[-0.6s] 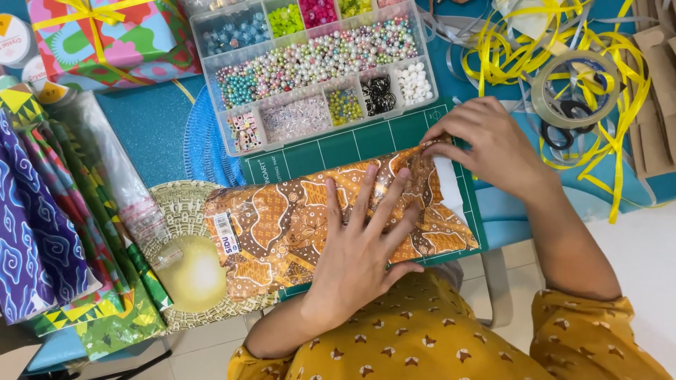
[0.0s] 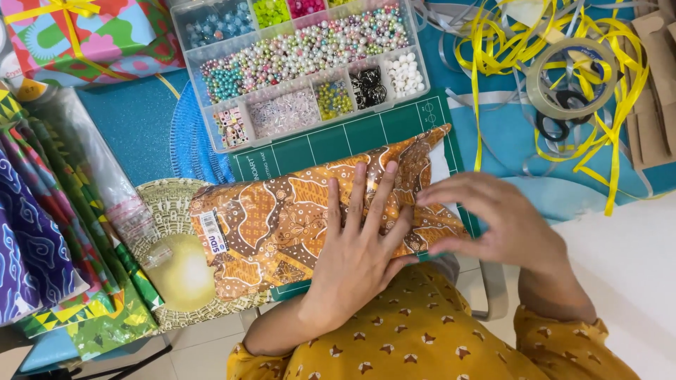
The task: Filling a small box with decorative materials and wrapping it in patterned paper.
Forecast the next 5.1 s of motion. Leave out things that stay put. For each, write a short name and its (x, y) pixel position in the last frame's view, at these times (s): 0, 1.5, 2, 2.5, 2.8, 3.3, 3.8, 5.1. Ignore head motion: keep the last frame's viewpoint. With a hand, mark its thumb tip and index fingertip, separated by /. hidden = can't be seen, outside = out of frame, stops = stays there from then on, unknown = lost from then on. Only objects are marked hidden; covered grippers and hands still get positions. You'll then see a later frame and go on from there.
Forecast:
box wrapped in orange batik paper: (325, 216) (314, 225) stops
left hand: (423, 259)/(407, 206) (394, 258)/(386, 237) (408, 248)/(389, 240) (407, 249)/(388, 225) (406, 247)/(386, 239) (412, 247)/(385, 187) (421, 248)/(395, 202) (385, 245)/(384, 225)
right hand: (429, 259)/(421, 204) (427, 283)/(441, 247) (407, 227)/(412, 227) (423, 214)/(418, 211) (406, 204)/(414, 201) (393, 198)/(394, 188) (396, 195)/(406, 192) (386, 206)/(405, 201)

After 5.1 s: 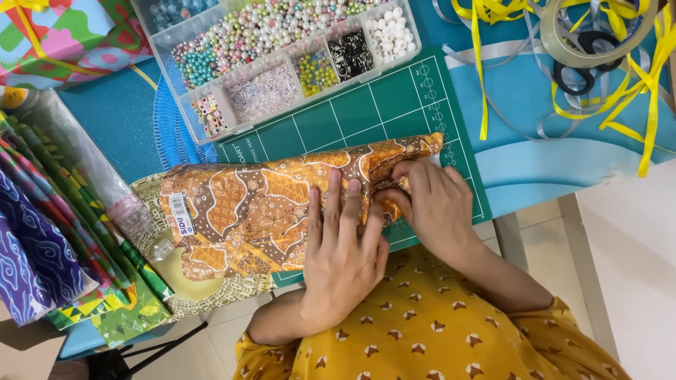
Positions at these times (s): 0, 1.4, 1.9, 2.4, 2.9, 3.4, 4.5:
left hand: (377, 228)/(375, 206) (388, 231)/(376, 195) (385, 229)/(375, 195) (386, 233)/(375, 194) (391, 230)/(384, 205) (385, 227)/(374, 223) (384, 226)/(377, 212)
right hand: (381, 184)/(401, 177) (402, 229)/(407, 227) (388, 228)/(386, 216) (382, 229)/(382, 218) (400, 226)/(409, 209) (397, 189)/(402, 188) (395, 204)/(403, 181)

